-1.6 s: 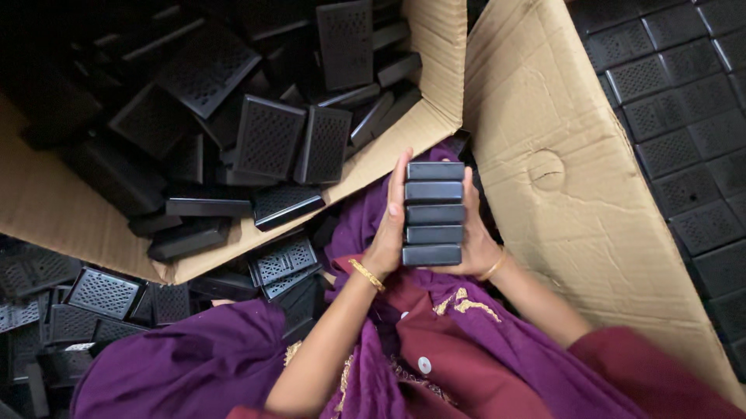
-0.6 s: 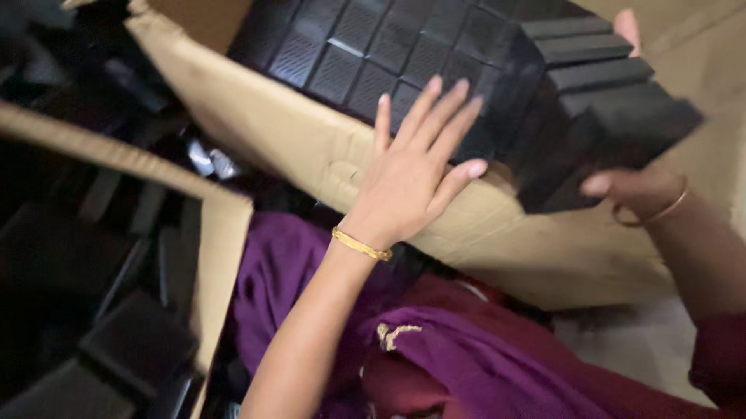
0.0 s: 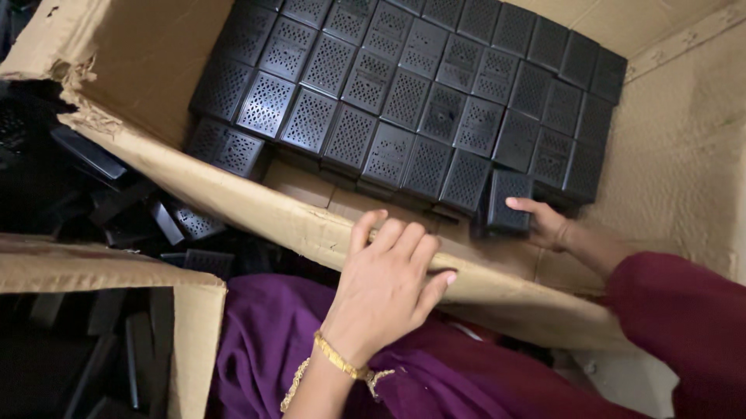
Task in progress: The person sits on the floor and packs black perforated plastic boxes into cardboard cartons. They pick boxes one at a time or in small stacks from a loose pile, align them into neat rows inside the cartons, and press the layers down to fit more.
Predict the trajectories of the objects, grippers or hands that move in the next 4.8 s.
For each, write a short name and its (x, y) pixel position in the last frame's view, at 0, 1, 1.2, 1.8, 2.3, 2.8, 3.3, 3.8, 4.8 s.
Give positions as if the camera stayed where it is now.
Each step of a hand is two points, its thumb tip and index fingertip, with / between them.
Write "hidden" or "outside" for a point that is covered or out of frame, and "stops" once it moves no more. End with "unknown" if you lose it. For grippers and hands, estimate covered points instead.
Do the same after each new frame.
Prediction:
stack of black perforated boxes: outside outside outside outside (138, 407) (180, 358) (174, 393) outside (284, 354)
left hand: (452, 278)/(430, 249) (448, 275)/(432, 240) (423, 276)/(421, 227) outside outside (181, 362)/(139, 380) (164, 409)/outside outside outside/(195, 337)
right hand: (510, 201)/(492, 203) (537, 227)/(535, 236) (525, 213)/(525, 223) (187, 304)/(153, 314) (178, 314)/(135, 320) (88, 270)/(81, 236) outside outside (328, 392)/(265, 310)

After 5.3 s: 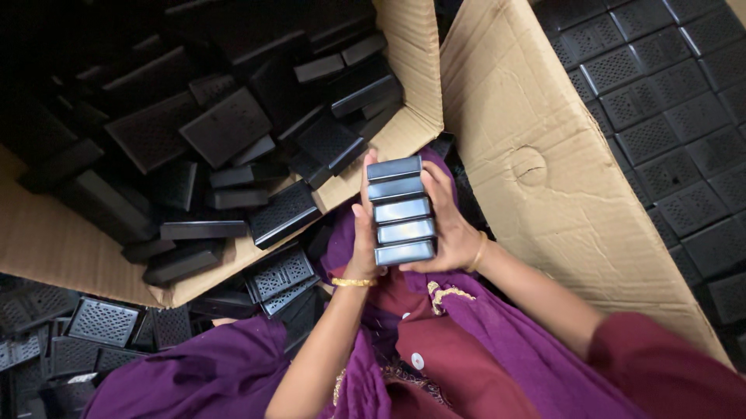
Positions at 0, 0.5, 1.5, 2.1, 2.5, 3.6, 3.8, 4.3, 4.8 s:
stack of black perforated boxes: (401, 212) (580, 190) (632, 398) (626, 355) (626, 351) (639, 328) (640, 324) (641, 318) (647, 324)
left hand: (351, 206)/(370, 154) (521, 152)/(548, 102) (611, 283)/(594, 255) (609, 277)/(590, 252) (603, 273)/(586, 248) (599, 255)/(639, 227) (575, 251)/(628, 214) (532, 273)/(576, 240) (562, 255)/(626, 225)
right hand: (402, 270)/(423, 175) (534, 277)/(643, 149) (645, 385)/(614, 385) (653, 343)/(616, 336) (650, 332)/(618, 325) (652, 331)/(620, 335) (625, 368)/(632, 390) (644, 321)/(640, 344) (679, 334)/(664, 342)

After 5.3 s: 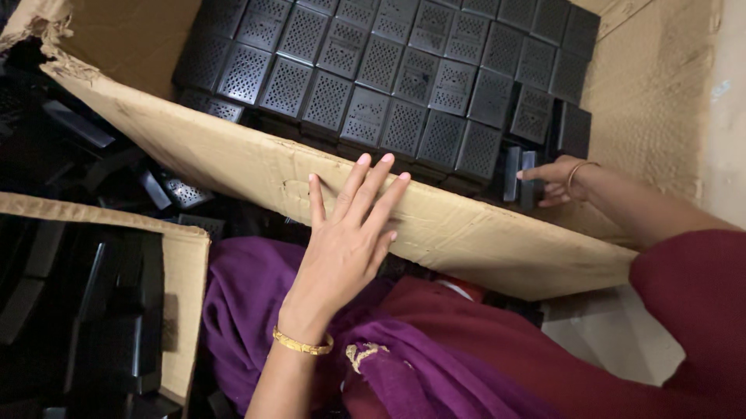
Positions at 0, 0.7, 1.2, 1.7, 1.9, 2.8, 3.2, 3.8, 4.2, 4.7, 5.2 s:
stack of black perforated boxes: hidden hidden hidden hidden hidden hidden hidden (112, 330) (128, 294) (169, 302) (238, 295)
left hand: (392, 231)/(405, 172) (392, 234)/(404, 173) (391, 237)/(403, 175) (244, 320)/(196, 286) (175, 389)/(125, 377) (96, 380)/(31, 398) outside outside outside outside (181, 387)/(124, 312)
right hand: (515, 175)/(536, 184) (530, 169)/(529, 174) (541, 149)/(539, 163) (358, 188)/(339, 163) (219, 292)/(192, 278) (1, 322)/outside (51, 339)/outside (137, 338)/(31, 344) (130, 331)/(83, 282) (159, 368)/(112, 342) (279, 358)/(189, 238)

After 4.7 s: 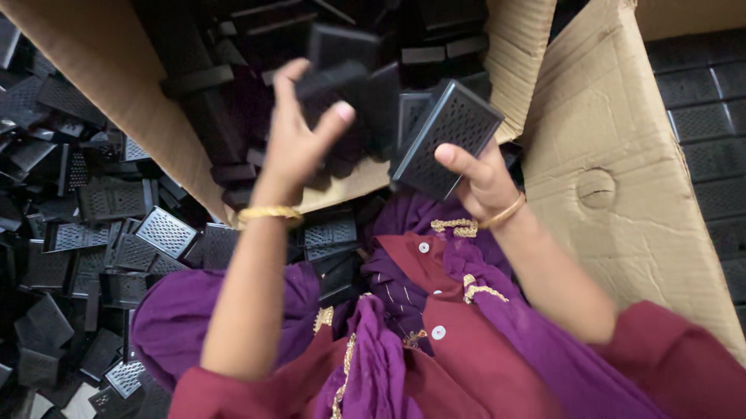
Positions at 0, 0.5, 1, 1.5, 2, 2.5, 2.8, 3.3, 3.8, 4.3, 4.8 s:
stack of black perforated boxes: (446, 140) (475, 182) (480, 209) (527, 196) outside outside outside outside outside outside outside
left hand: (348, 115)/(308, 62) (438, 174)/(437, 116) (446, 200)/(457, 153) (478, 178)/(498, 135) (676, 294)/(647, 261) (654, 302)/(635, 271) (640, 311)/(634, 281) (627, 319)/(638, 286) (630, 312)/(627, 283) (630, 297)/(630, 271) (637, 294)/(637, 269)
right hand: (442, 154)/(437, 118) (464, 234)/(518, 127) (449, 267)/(464, 203) (480, 266)/(573, 179) outside outside outside outside outside outside/(553, 415) outside

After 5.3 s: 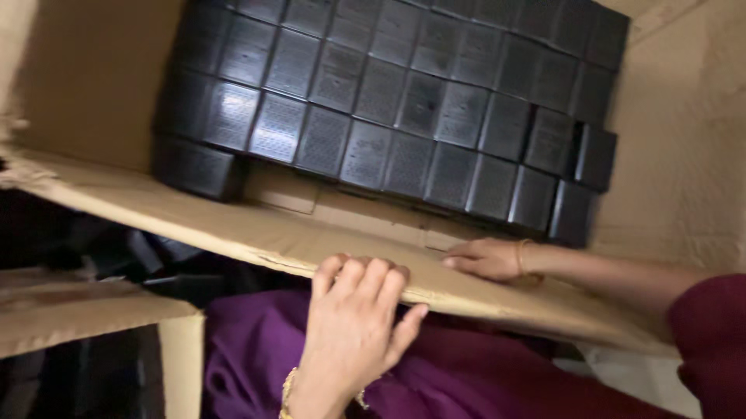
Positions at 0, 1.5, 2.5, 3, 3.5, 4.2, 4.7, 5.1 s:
small stack of black perforated boxes: hidden hidden hidden (125, 291) (13, 388) (177, 359) (335, 192) (284, 193)
left hand: (422, 305)/(400, 276) (423, 315)/(402, 274) (181, 381)/(130, 371) (167, 297)/(77, 286) (80, 362)/outside (183, 388)/(81, 413) (347, 260)/(323, 233) (344, 274)/(327, 253)
right hand: (452, 264)/(448, 262) (267, 181)/(251, 160) (304, 154)/(285, 163) (301, 174)/(278, 162) (250, 216)/(205, 194) (241, 334)/(193, 299) (359, 190)/(354, 198) (300, 188)/(309, 198)

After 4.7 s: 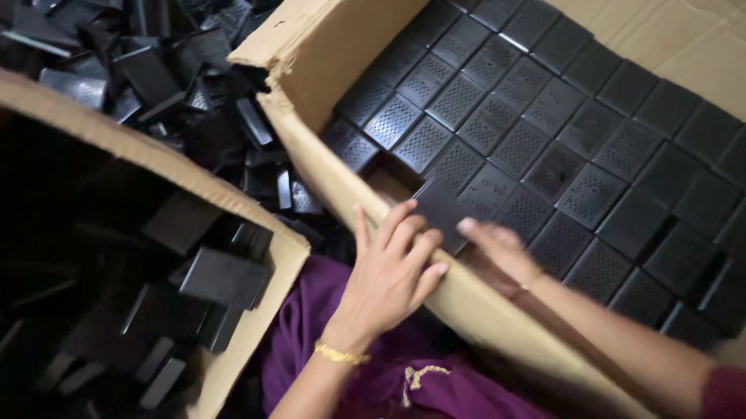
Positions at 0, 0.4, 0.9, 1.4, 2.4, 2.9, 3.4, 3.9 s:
small stack of black perforated boxes: (443, 214) (390, 201) (388, 196) (390, 188) hidden hidden hidden hidden
stack of black perforated boxes: (225, 278) (225, 278) (225, 278) (225, 278) (125, 335) (142, 327) (161, 365) (170, 371)
left hand: (448, 264)/(438, 232) (440, 275)/(432, 251) (445, 272)/(439, 248) (399, 277)/(397, 241) (120, 348)/(116, 344) (148, 323)/(84, 333) (149, 376)/(109, 368) (166, 374)/(112, 358)
right hand: (465, 221)/(456, 227) (406, 202)/(407, 215) (404, 205)/(404, 221) (399, 199)/(404, 214) (223, 231)/(154, 235) (232, 228)/(158, 220) (216, 227)/(166, 192) (248, 288)/(230, 253)

